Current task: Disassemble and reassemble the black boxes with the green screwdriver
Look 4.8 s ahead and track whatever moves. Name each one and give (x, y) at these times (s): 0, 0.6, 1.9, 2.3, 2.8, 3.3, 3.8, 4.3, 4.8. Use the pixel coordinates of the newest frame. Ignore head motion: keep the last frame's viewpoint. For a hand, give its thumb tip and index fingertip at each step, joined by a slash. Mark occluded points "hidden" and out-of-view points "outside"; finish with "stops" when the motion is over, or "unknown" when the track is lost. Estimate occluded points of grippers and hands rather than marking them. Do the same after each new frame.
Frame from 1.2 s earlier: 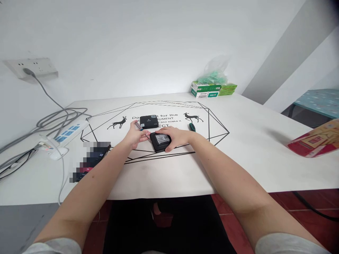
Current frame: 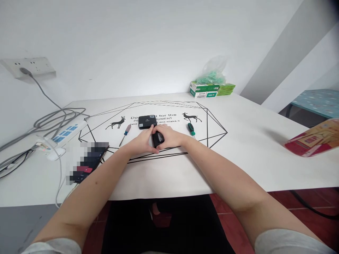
black box bottom cover: (159, 138) (166, 126) (162, 156) stops
black box shell: (159, 143) (165, 143) (161, 136) (162, 140) (161, 138) (161, 138) (160, 134) (158, 134) (157, 133)
green circuit board: hidden (161, 139) (161, 139) (160, 137) (160, 136) (163, 129) (188, 125) (179, 131) (178, 132)
left hand: (159, 153)/(154, 126) (160, 151)/(160, 131) (156, 142)/(154, 133) (153, 142)/(154, 134) (154, 139)/(154, 129) (150, 130)/(153, 127) (153, 142)/(150, 136) (151, 142)/(149, 136) (151, 141)/(149, 133)
right hand: (158, 150)/(153, 136) (161, 133)/(157, 119) (169, 163)/(170, 154) (156, 137)/(154, 137) (155, 134)/(154, 134) (167, 122)/(169, 126) (189, 123)/(188, 118) (182, 129)/(182, 126) (182, 128)/(184, 128)

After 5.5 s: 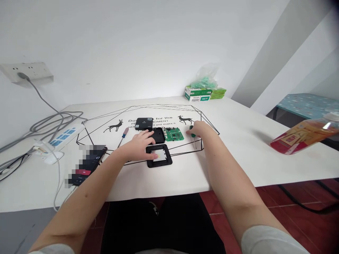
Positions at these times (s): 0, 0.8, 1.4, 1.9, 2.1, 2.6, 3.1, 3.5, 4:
green and black screwdriver: (192, 132) (150, 131) (150, 135) (152, 134) (150, 134) (152, 133) stops
left hand: (156, 157)/(153, 147) (156, 162)/(155, 142) (156, 163)/(157, 142) (157, 163)/(156, 139) unknown
right hand: (187, 133)/(191, 130) (149, 133)/(145, 121) (149, 130)/(146, 126) (148, 130)/(148, 125) (154, 125)/(147, 124) (155, 124)/(149, 122) (157, 123)/(151, 121) (151, 129)/(152, 124) (159, 122)/(153, 125)

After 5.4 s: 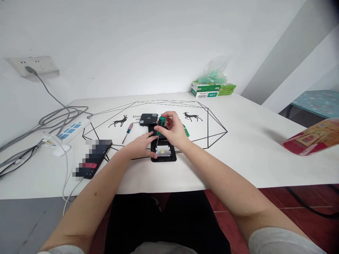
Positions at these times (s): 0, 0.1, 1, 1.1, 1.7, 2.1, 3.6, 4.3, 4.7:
green and black screwdriver: (160, 126) (161, 125) (159, 125) (161, 125) (160, 126) (164, 124) (163, 129) (159, 133) (159, 133)
left hand: (158, 157)/(158, 137) (158, 157)/(158, 137) (159, 157)/(159, 137) (159, 157)/(159, 137) (159, 157)/(158, 137) (159, 153)/(157, 137) (156, 164)/(158, 149) (159, 161)/(159, 149) (158, 161)/(159, 149)
right hand: (155, 127)/(161, 117) (157, 126)/(161, 117) (156, 126)/(160, 116) (155, 129)/(162, 116) (164, 122)/(155, 118) (162, 121)/(162, 113) (162, 126)/(159, 120) (158, 132)/(154, 125) (157, 132)/(153, 125)

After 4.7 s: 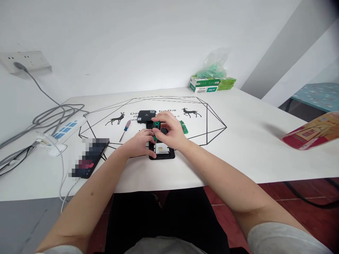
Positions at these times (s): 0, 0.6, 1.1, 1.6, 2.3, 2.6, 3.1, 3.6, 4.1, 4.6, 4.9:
green and black screwdriver: (156, 130) (152, 132) (157, 130) (155, 130) (157, 129) (156, 130) (157, 128) (157, 129) (157, 129) (155, 128) (161, 121)
left hand: (156, 158)/(157, 147) (154, 156)/(154, 145) (156, 157)/(154, 147) (155, 156)/(155, 146) (155, 155)/(154, 146) (154, 155)/(155, 145) (155, 155)/(155, 145) (155, 154)/(156, 144) (154, 154)/(156, 142) (154, 154)/(157, 143) (153, 151)/(156, 146)
right hand: (154, 129)/(150, 122) (154, 127)/(146, 124) (153, 127)/(153, 120) (158, 121)/(155, 122) (159, 123)/(154, 120) (154, 126)/(158, 121) (159, 122)/(151, 120) (151, 128)/(160, 119) (162, 122)/(151, 120) (150, 131)/(153, 117) (157, 120)/(161, 108)

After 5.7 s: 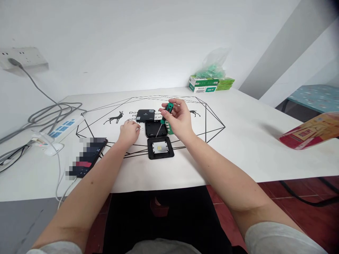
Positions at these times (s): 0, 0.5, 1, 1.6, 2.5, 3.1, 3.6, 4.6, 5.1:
green and black screwdriver: (166, 114) (166, 120) (164, 121) stops
left hand: (139, 129)/(141, 129) (161, 155)/(157, 147) (157, 153)/(154, 146) (157, 154)/(155, 135) (153, 155)/(151, 133) stops
right hand: (161, 111)/(168, 102) (160, 117)/(162, 109) (157, 120)/(159, 112) (158, 123)/(164, 117) (167, 114)/(165, 116) (167, 113)/(162, 115) (166, 114)/(163, 113) (164, 115)/(164, 112) (164, 112)/(165, 113)

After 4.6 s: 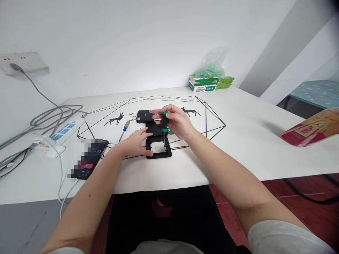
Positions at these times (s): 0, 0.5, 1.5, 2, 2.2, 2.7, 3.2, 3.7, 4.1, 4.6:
green and black screwdriver: (165, 123) (163, 124) (164, 122) (166, 114) (166, 113) (193, 121) (188, 120) stops
silver metal plate with yellow pad: (158, 147) (158, 147) (158, 147) (158, 147) (158, 147) (158, 147) (158, 147) (158, 145) (182, 146) (182, 145)
right hand: (164, 115)/(163, 112) (164, 112)/(165, 113) (158, 117)/(162, 111) (165, 109)/(171, 105) (167, 107)/(173, 103) (188, 115)/(191, 115) (162, 130)/(163, 129) (161, 151)/(159, 146) (183, 150)/(178, 144) (180, 135)/(177, 135)

